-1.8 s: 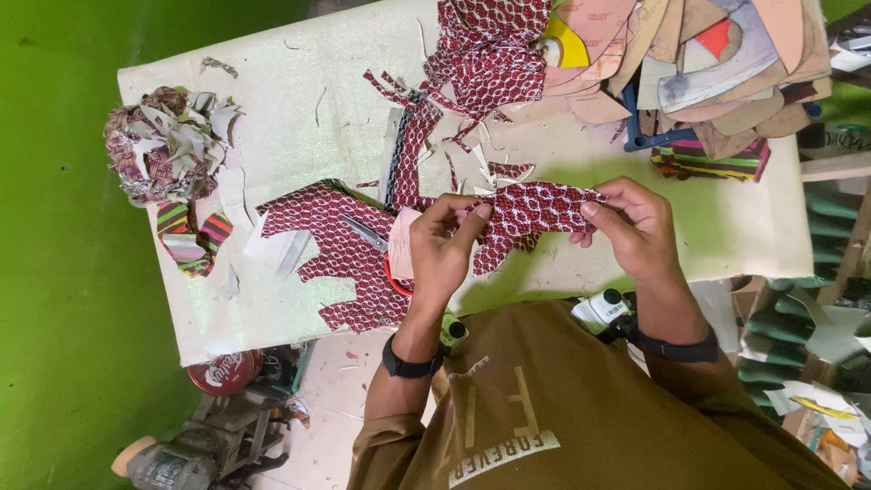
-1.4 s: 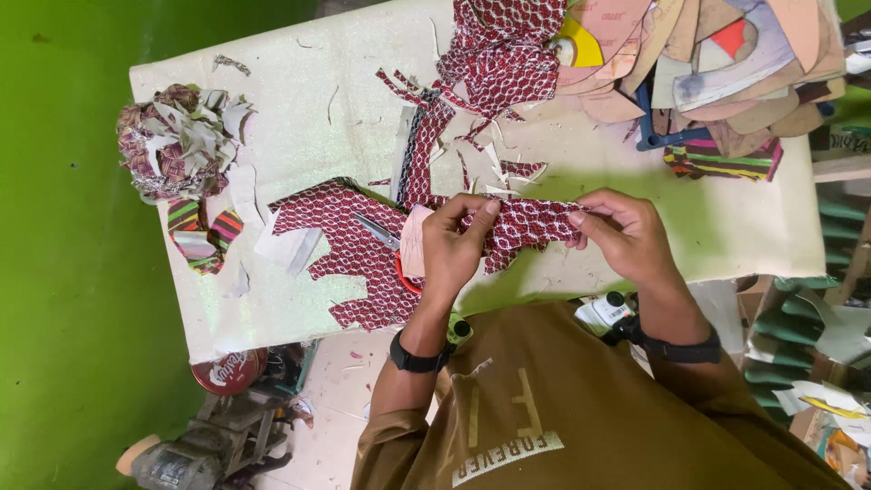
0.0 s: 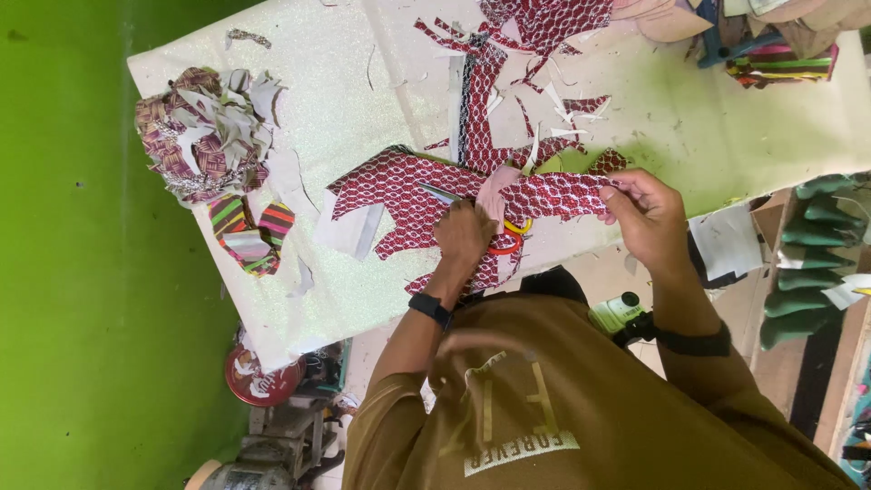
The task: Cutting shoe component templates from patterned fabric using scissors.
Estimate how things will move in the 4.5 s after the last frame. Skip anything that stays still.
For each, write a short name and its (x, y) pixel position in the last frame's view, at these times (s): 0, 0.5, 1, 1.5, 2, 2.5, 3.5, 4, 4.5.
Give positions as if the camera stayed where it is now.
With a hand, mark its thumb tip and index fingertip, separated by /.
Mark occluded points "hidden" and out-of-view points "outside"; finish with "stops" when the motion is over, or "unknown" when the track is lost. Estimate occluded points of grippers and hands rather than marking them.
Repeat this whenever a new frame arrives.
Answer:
small curved red patterned fabric cutout: (558, 195) (539, 220) (536, 175) (503, 176) (500, 173) (513, 176) (531, 173) hidden hidden
pink curved shoe template: (495, 193) (505, 198) (522, 212) (513, 203) (507, 202) (525, 207) (536, 192) stops
left hand: (493, 225)/(469, 218) (478, 205)/(477, 199) (480, 214)/(481, 205) (477, 203)/(476, 192) (463, 192)/(469, 192) (463, 208)/(476, 187) (467, 207)/(468, 175) (467, 207)/(473, 174) (462, 207)/(468, 181)
right hand: (606, 190)/(602, 183) (584, 208)/(578, 202) (572, 187)/(569, 176) (570, 196)/(559, 188) (566, 200)/(551, 195) (556, 208)/(559, 206) (573, 196)/(575, 200) (566, 196)/(569, 201) (564, 195)/(568, 200)

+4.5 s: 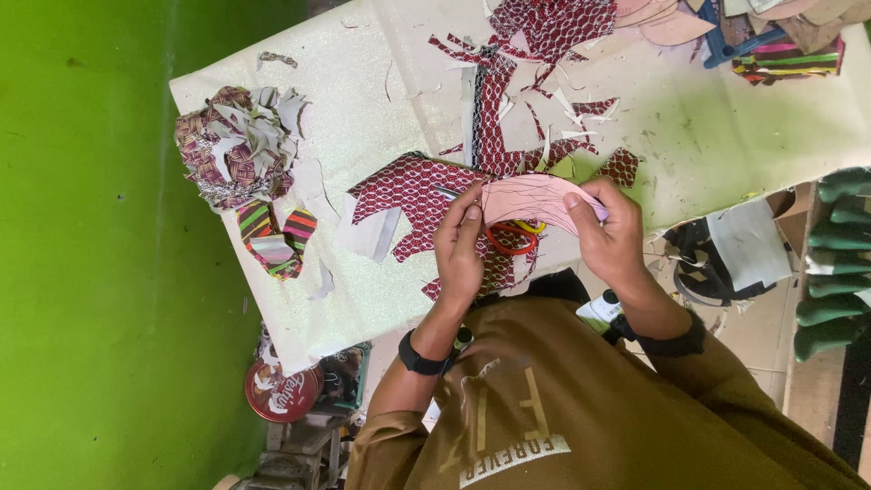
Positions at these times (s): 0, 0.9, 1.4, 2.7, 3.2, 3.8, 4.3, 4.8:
pink curved shoe template: (539, 199) (518, 208) (519, 210) (512, 201) (514, 203) (514, 207) (507, 212) (504, 203)
left hand: (473, 208)/(479, 185) (476, 204)/(476, 193) (478, 202)/(478, 191) (469, 195)/(465, 183) (470, 198)/(468, 187) (476, 196)/(476, 186) (470, 197)/(469, 191) (457, 194)/(457, 186)
right hand: (570, 198)/(574, 203) (561, 218)/(565, 216) (558, 224)/(560, 201) (530, 239)/(549, 180) (538, 236)/(549, 184) (543, 222)/(532, 211) (538, 228)/(521, 225) (537, 235)/(539, 189)

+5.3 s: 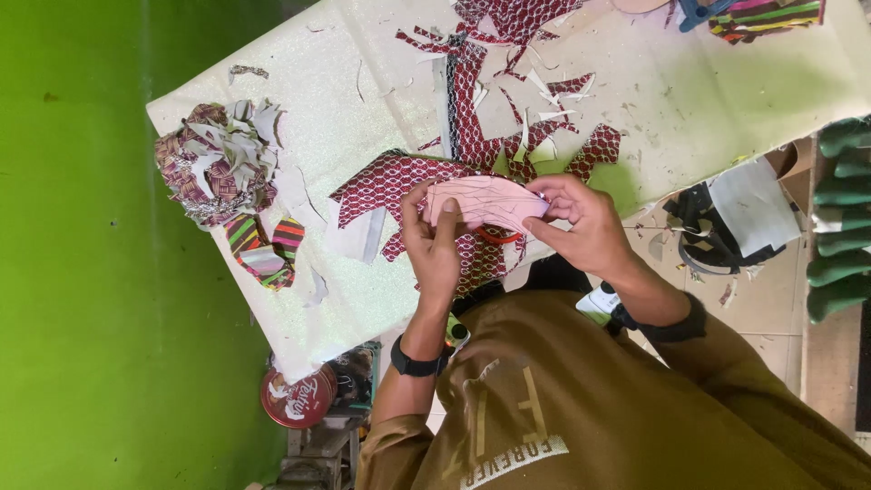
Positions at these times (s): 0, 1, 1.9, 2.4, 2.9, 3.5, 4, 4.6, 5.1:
small curved red patterned fabric cutout: hidden outside (519, 9) (519, 9) (519, 9) hidden hidden hidden hidden
pink curved shoe template: (486, 201) (509, 189) (478, 170) (469, 201) (429, 208) (460, 216) (433, 223) stops
left hand: (448, 203)/(434, 181) (487, 186)/(487, 182) (458, 185)/(457, 181) (437, 219)/(443, 213) (366, 253)/(385, 256) (403, 245)/(377, 238) (406, 240)/(378, 233) (410, 239)/(402, 238) (395, 230)/(388, 230)
right hand: (528, 220)/(528, 183) outside outside (488, 189)/(489, 191) (458, 196)/(470, 201) (492, 215)/(494, 220) (462, 221)/(461, 223) (461, 219)/(463, 215) (448, 227)/(457, 214)

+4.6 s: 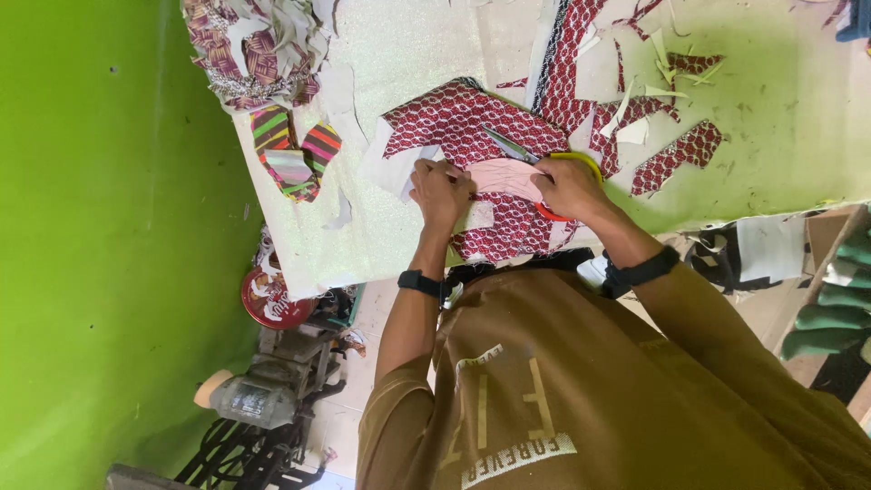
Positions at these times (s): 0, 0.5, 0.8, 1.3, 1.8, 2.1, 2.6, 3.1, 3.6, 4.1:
pink curved shoe template: (504, 177) (499, 180) (499, 181) (497, 186) (499, 190) (498, 193) (510, 185) (543, 193) (536, 198) (534, 204)
scissors with orange and yellow handles: (533, 161) (533, 161) (533, 161) (535, 173) (536, 179) (566, 166) (542, 162) (587, 161) (579, 163) (569, 170)
large red patterned fabric sheet: (474, 143) (474, 143) (474, 143) (474, 143) (474, 143) (474, 143) (487, 152) (494, 162) stops
left hand: (468, 183)/(459, 179) (453, 168)/(445, 166) (453, 170)/(449, 165) (484, 193)/(445, 183) (487, 199)/(448, 188) (461, 182)/(448, 187) (455, 184)/(452, 184) (465, 197)/(463, 194) (476, 204)/(463, 192) (475, 215)/(471, 198)
right hand: (534, 178)/(535, 174) (518, 183)/(531, 171) (519, 191)/(541, 169) (542, 183)/(560, 164) (560, 213)/(570, 177) (566, 197)/(577, 187) (541, 191)/(554, 187) (579, 204)/(591, 191) (572, 205)/(584, 194) (567, 210)/(582, 202)

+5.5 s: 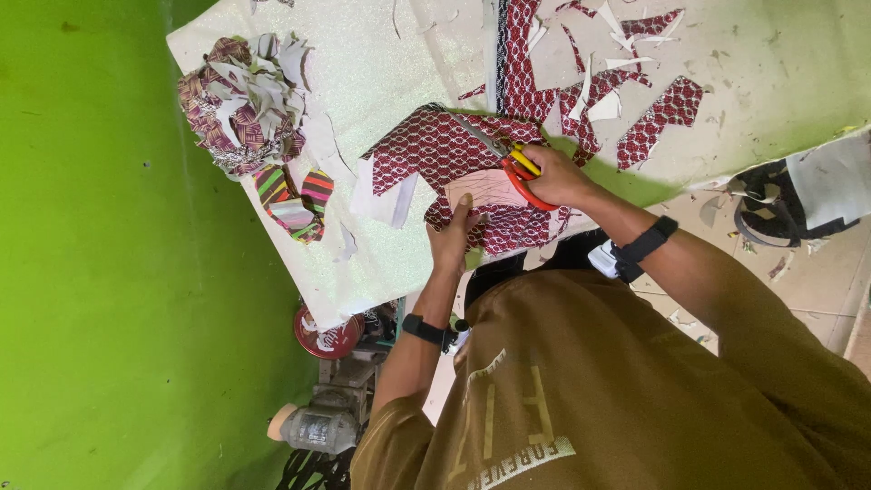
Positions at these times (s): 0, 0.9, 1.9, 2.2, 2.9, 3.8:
pink curved shoe template: (486, 189) (481, 192) (486, 175) (474, 143) (421, 116) (460, 141)
scissors with orange and yellow handles: (505, 155) (498, 158) (592, 128) (570, 103) (577, 50) (592, 104)
large red patterned fabric sheet: (452, 161) (454, 158) (480, 150) (487, 130) (396, 110) (441, 130)
left hand: (465, 200)/(434, 222) (479, 193)/(481, 197) (481, 178)/(478, 177) (467, 149)/(470, 150) (418, 123)/(424, 127) (453, 150)/(462, 147)
right hand: (510, 182)/(516, 171) (502, 185)/(517, 180) (576, 156)/(579, 156) (558, 131)/(549, 130) (547, 109)/(561, 102) (557, 154)/(570, 146)

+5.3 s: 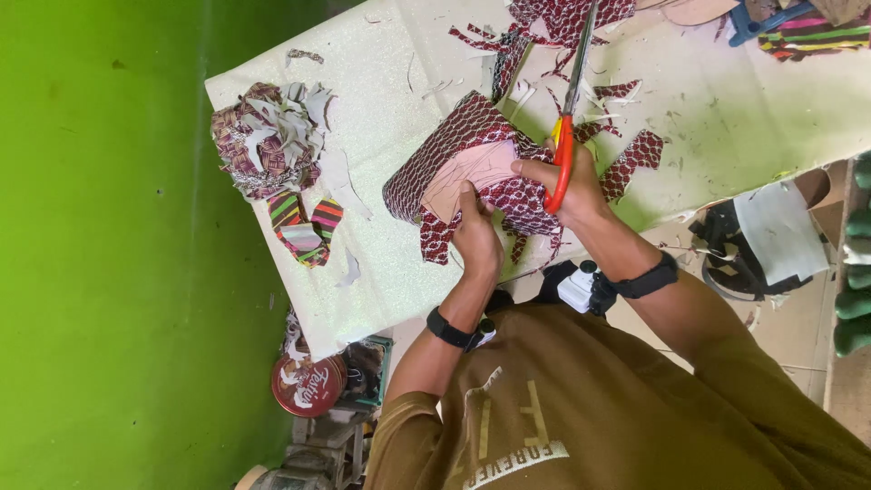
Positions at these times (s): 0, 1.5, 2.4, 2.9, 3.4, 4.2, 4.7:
pink curved shoe template: (468, 174) (481, 193) (472, 147) (460, 94) (472, 124) (486, 129) (485, 130)
scissors with orange and yellow handles: (566, 117) (541, 119) (621, 119) (536, 192) (523, 191) stops
large red patterned fabric sheet: (460, 157) (463, 181) (459, 165) (477, 101) (489, 122) (502, 124) (501, 122)
left hand: (463, 188)/(488, 201) (472, 210)/(478, 204) (464, 171)/(472, 170) (455, 130)/(468, 120) (470, 153)/(485, 151) (486, 159)/(504, 155) (486, 163)/(505, 158)
right hand: (517, 168)/(537, 135) (511, 172)/(535, 143) (606, 140)/(596, 162) (560, 218)/(520, 223) (548, 214)/(513, 223) (520, 218)/(518, 212) (518, 219)/(518, 212)

